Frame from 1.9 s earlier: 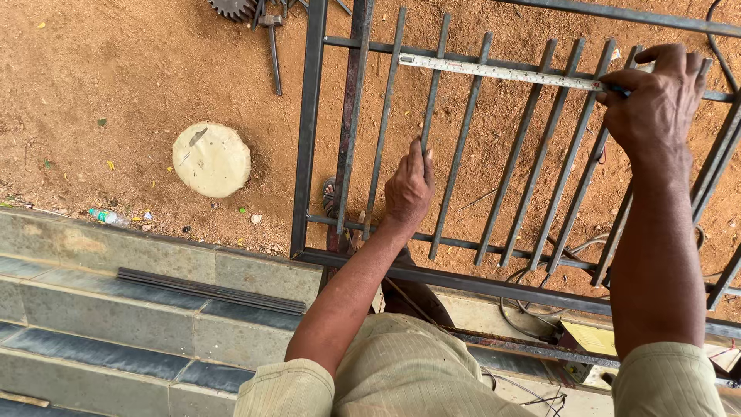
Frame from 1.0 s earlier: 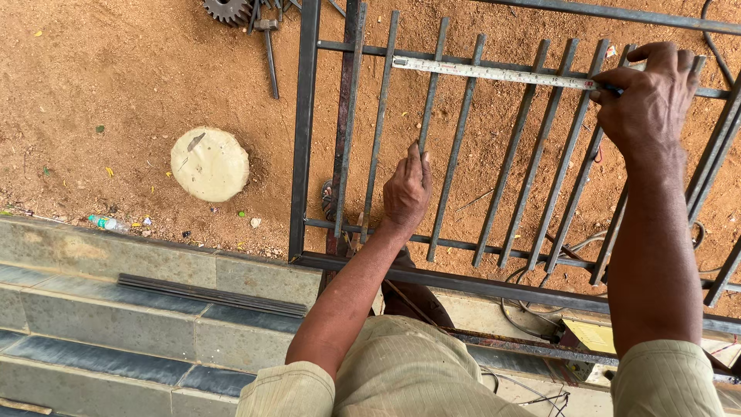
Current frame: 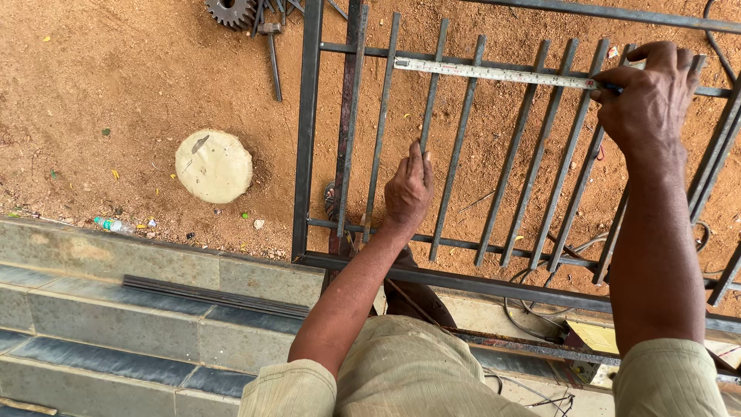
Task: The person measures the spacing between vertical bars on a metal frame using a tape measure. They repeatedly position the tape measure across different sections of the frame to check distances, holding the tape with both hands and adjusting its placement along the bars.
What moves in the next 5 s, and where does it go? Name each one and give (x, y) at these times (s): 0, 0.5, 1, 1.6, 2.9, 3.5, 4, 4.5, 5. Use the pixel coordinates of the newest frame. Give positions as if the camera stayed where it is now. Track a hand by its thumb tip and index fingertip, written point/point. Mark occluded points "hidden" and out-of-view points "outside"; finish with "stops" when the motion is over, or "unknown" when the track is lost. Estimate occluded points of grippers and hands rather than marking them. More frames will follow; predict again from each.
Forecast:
tape measure with white blade: (523, 76) (584, 102) (579, 243) (541, 258) (504, 236) (492, 228) (492, 226) (491, 225) (523, 187)
thin square steel bar: (426, 127) (406, 124) stops
thin square steel bar: (457, 148) (457, 148) (457, 148) (457, 148) (420, 143) (419, 143) (417, 143) (415, 143) (411, 153)
left hand: (426, 161)/(414, 142) (429, 165)/(407, 143) (354, 295)/(353, 287) (374, 295)/(366, 285) (408, 243)/(404, 241) (408, 239)/(405, 238) (406, 235)/(403, 232) (406, 234)/(405, 234) (402, 245)/(400, 242)
right hand: (600, 91)/(604, 81) (640, 185)/(651, 173) (591, 329)/(607, 326) (573, 328)/(587, 320) (564, 271)/(571, 260) (556, 258)/(561, 247) (556, 255)/(561, 245) (553, 254)/(559, 243) (589, 223)/(595, 215)

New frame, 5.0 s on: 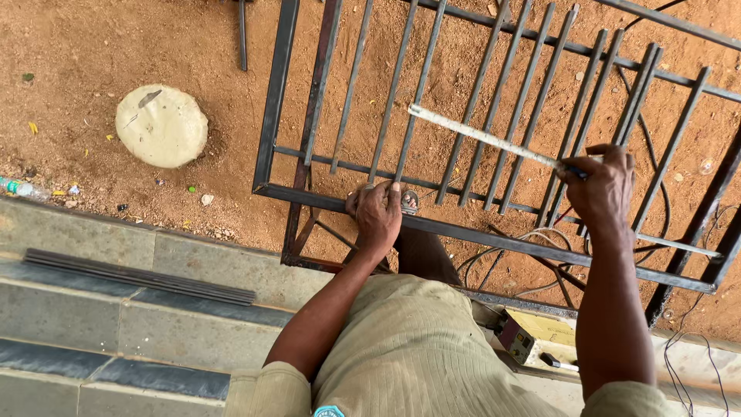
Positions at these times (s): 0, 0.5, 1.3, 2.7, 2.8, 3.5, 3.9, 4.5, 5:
tape measure with white blade: (504, 145) (523, 43) (518, 41) (559, 215) (559, 215) (557, 215) (535, 207) (532, 211) (506, 206)
thin square steel bar: (421, 87) (428, 67) (428, 66) (437, 109) stops
left hand: (398, 187)/(392, 188) (400, 181)/(394, 184) (401, 185)/(394, 189) (447, 215)/(439, 222) (442, 213)/(437, 219) (442, 210)/(437, 216) (455, 214)/(448, 217) (443, 213)/(438, 217) (448, 213)/(440, 211)
right hand: (559, 175)/(564, 168) (585, 71)/(590, 59) (582, 60)/(586, 51) (598, 266)/(605, 258) (598, 264)/(605, 256) (604, 257)/(611, 248) (590, 240)/(596, 230) (586, 244)/(591, 235) (565, 227)/(567, 220)

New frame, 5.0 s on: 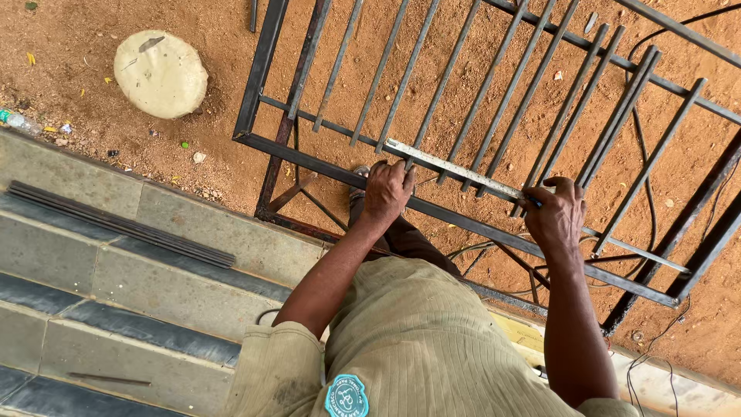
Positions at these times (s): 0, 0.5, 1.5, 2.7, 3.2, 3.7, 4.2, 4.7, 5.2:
tape measure with white blade: (470, 175) (467, 173) (465, 174) (524, 49) (533, 45) (524, 51) stops
left hand: (411, 171)/(405, 169) (412, 170)/(403, 166) (413, 170)/(403, 165) (414, 181)/(403, 178) (422, 179)/(403, 160) (430, 137)/(414, 132) (424, 140)/(417, 149) stops
right hand: (523, 200)/(526, 193) (517, 198)/(523, 189) (516, 199)/(521, 191) (582, 75)/(587, 68) (587, 77)/(593, 71) (577, 80)/(586, 74) stops

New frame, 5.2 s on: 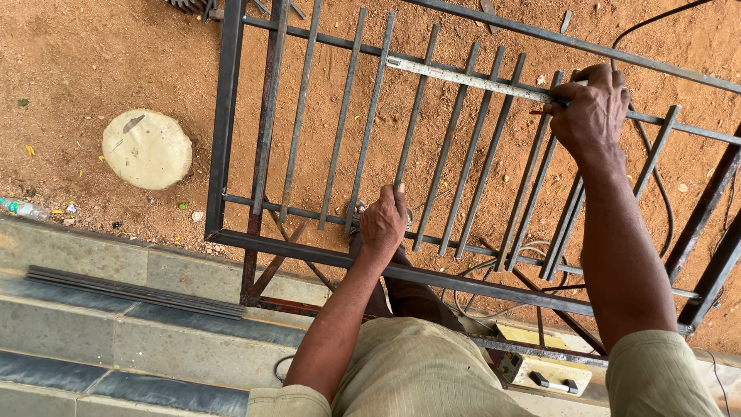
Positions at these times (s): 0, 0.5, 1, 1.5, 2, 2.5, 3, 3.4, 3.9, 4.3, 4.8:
tape measure with white blade: (487, 85) (479, 77) (460, 77) stops
left hand: (399, 189)/(395, 196) (403, 189)/(386, 174) (374, 170)/(357, 154) (365, 172)/(353, 154) stops
right hand: (548, 106)/(554, 97) (539, 99)/(545, 93) (520, 96)/(526, 88) stops

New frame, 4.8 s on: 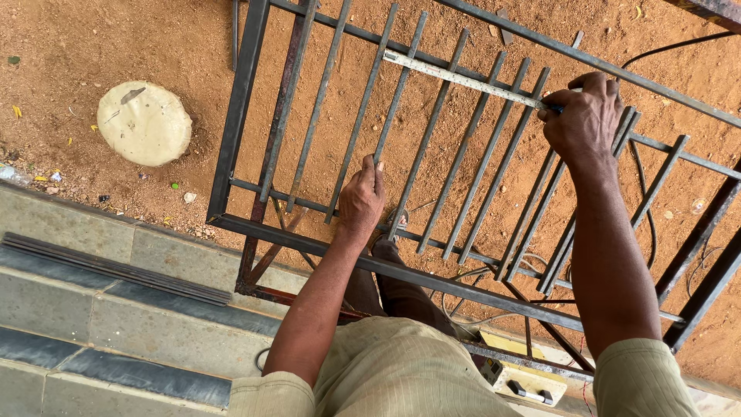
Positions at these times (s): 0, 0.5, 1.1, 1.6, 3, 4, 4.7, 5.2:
tape measure with white blade: (482, 87) (481, 87) (482, 88) (511, 98) (508, 96) (525, 80) (470, 228) (457, 225)
left hand: (379, 171)/(368, 155) (379, 171)/(369, 155) (378, 172)/(368, 155) (388, 172)/(370, 150) (415, 189)/(406, 179) (413, 190)/(404, 178) (402, 243)/(387, 235) (406, 223)/(392, 214)
right hand: (538, 113)/(547, 106) (539, 113)/(546, 103) (538, 114)/(546, 107) (564, 131)/(572, 124) (564, 125)/(572, 118) (575, 127)/(582, 122) (517, 258)/(522, 249) (504, 251)/(508, 242)

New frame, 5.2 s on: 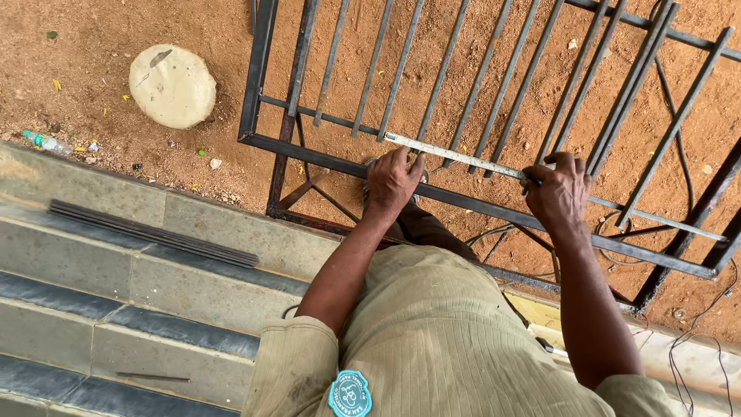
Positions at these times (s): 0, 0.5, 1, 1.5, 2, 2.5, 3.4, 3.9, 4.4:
tape measure with white blade: (472, 161) (470, 162) (510, 143) (561, 158) (554, 157) (543, 153) (525, 143) stops
thin square steel bar: (445, 66) (443, 68) (447, 71) (460, 47) stops
thin square steel bar: (482, 74) (482, 74) (482, 74) (489, 60) (487, 53) (492, 58) (487, 49) stops
left hand: (421, 156)/(407, 149) (420, 157)/(409, 152) (424, 167)/(410, 165) (456, 164)/(444, 169) (450, 153)/(444, 160) (457, 156)/(449, 159) (453, 144)/(448, 149) (453, 139)/(447, 144) (455, 138)/(452, 150)
right hand: (523, 182)/(526, 173) (520, 183)/(525, 174) (553, 189)/(559, 180) (577, 219)/(589, 210) (593, 206)/(601, 196) (589, 186)/(594, 180) (579, 166)/(583, 158) stops

